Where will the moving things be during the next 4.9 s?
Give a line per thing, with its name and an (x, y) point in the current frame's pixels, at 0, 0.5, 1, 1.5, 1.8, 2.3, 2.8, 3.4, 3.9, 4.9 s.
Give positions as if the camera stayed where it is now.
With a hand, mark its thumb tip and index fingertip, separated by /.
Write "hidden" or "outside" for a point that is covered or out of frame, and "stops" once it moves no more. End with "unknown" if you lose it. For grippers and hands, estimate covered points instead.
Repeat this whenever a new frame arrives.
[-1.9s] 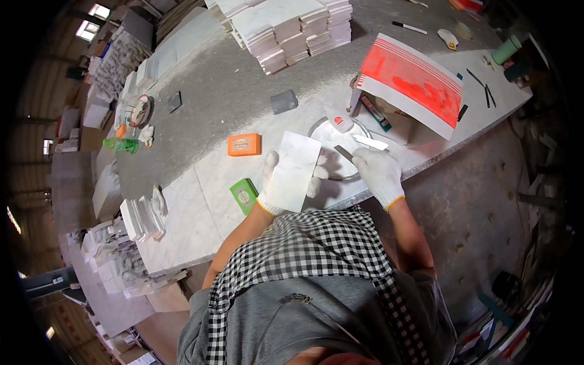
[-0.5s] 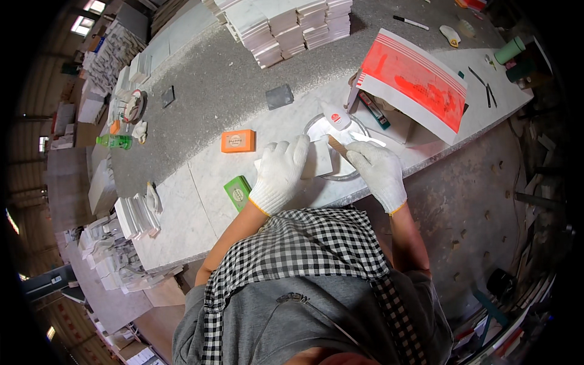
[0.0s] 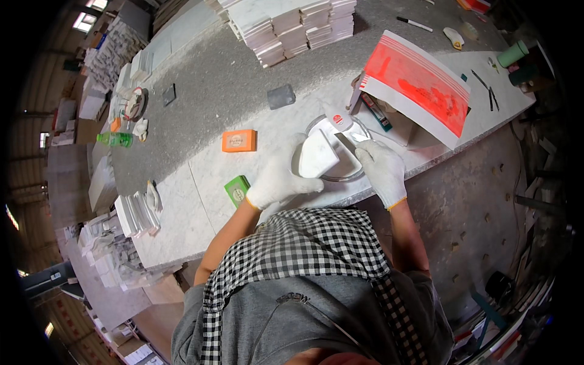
white marble tile: (313, 157) (310, 161) (311, 169) (281, 172) (269, 185) (259, 196) (234, 205) (240, 189) stops
flat metal scraper blade: (347, 144) (344, 141) (331, 136) (317, 141) (305, 142) (296, 164) (278, 179) (278, 168) (259, 169) (246, 172)
left hand: (315, 187)/(309, 139) (316, 189)/(296, 138) (315, 197)/(302, 144) (287, 187)/(287, 149) (261, 189)/(281, 159) (251, 191)/(263, 178) (237, 196)/(238, 192) (258, 194)/(238, 169) (255, 194)/(242, 183) (256, 194)/(244, 180)
right hand: (361, 150)/(361, 146) (353, 155)/(355, 148) (343, 151)/(342, 149) (317, 163)/(315, 151) (307, 159)/(304, 157) (297, 180)/(295, 182) (279, 192)/(278, 192) (282, 179)/(282, 177) (267, 176)/(265, 178) (254, 176)/(258, 184)

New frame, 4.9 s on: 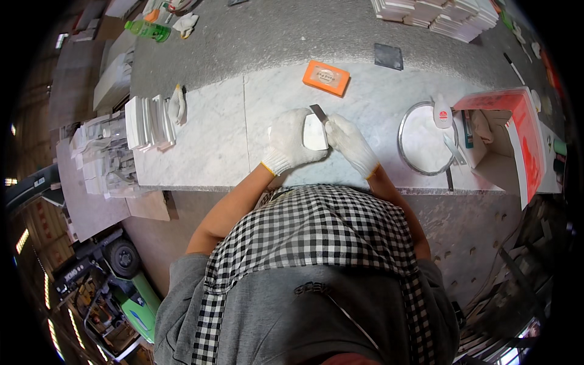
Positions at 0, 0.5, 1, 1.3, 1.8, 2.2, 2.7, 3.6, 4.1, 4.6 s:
flat metal scraper blade: (319, 114) (323, 132) (321, 116) (324, 132) (321, 119) (323, 133) (318, 110) (329, 116) (345, 129) (358, 121)
right hand: (328, 124)/(328, 134) (331, 141)/(327, 148) (329, 126)/(326, 134) (330, 142)/(329, 149) (329, 132)/(328, 139) (331, 142)/(329, 149) (329, 123)/(327, 131) (342, 123)/(347, 127) (357, 136)/(364, 148) (370, 130)/(372, 140)

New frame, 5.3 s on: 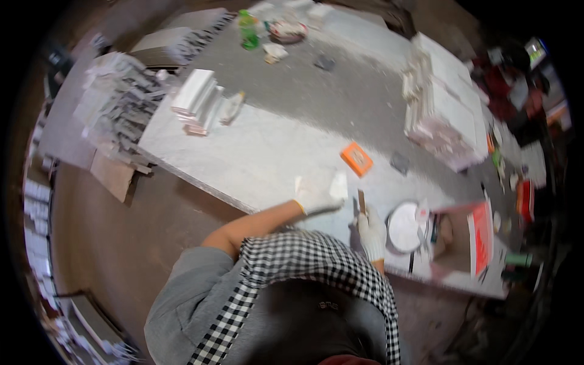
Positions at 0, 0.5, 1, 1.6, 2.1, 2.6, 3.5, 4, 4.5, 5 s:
white marble tile: (324, 187) (316, 184) (326, 188) (312, 184) (325, 187) (330, 191) (326, 214) stops
flat metal scraper blade: (361, 202) (365, 212) (360, 193) (353, 172) (347, 218) (358, 215) (355, 224) (350, 229) stops
left hand: (340, 199)/(334, 181) (341, 202)/(331, 182) (339, 199)/(332, 184) (339, 198)/(333, 182) (342, 201)/(333, 182) (347, 209)/(337, 183) (332, 239)/(343, 202) (333, 237)/(345, 203) (325, 233)/(340, 208) (326, 233)/(341, 209)
right hand: (363, 215)/(362, 209) (374, 249)/(367, 241) (370, 249)/(355, 226) (379, 190)/(369, 156) (354, 228)/(355, 229) (357, 230)/(357, 226) (355, 238)/(356, 234) (352, 242)/(352, 239) (347, 242)/(350, 235) (347, 244)/(350, 235)

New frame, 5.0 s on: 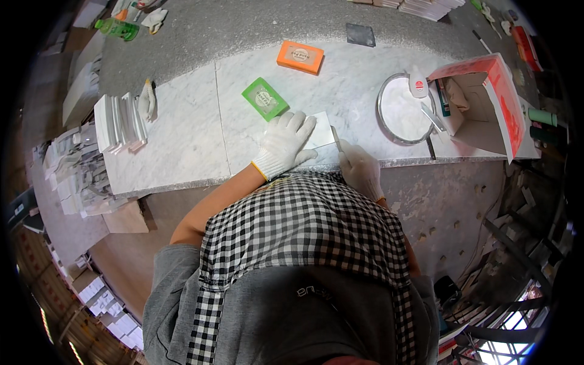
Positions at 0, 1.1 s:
left hand: (312, 155)/(312, 120) (321, 144)/(298, 114)

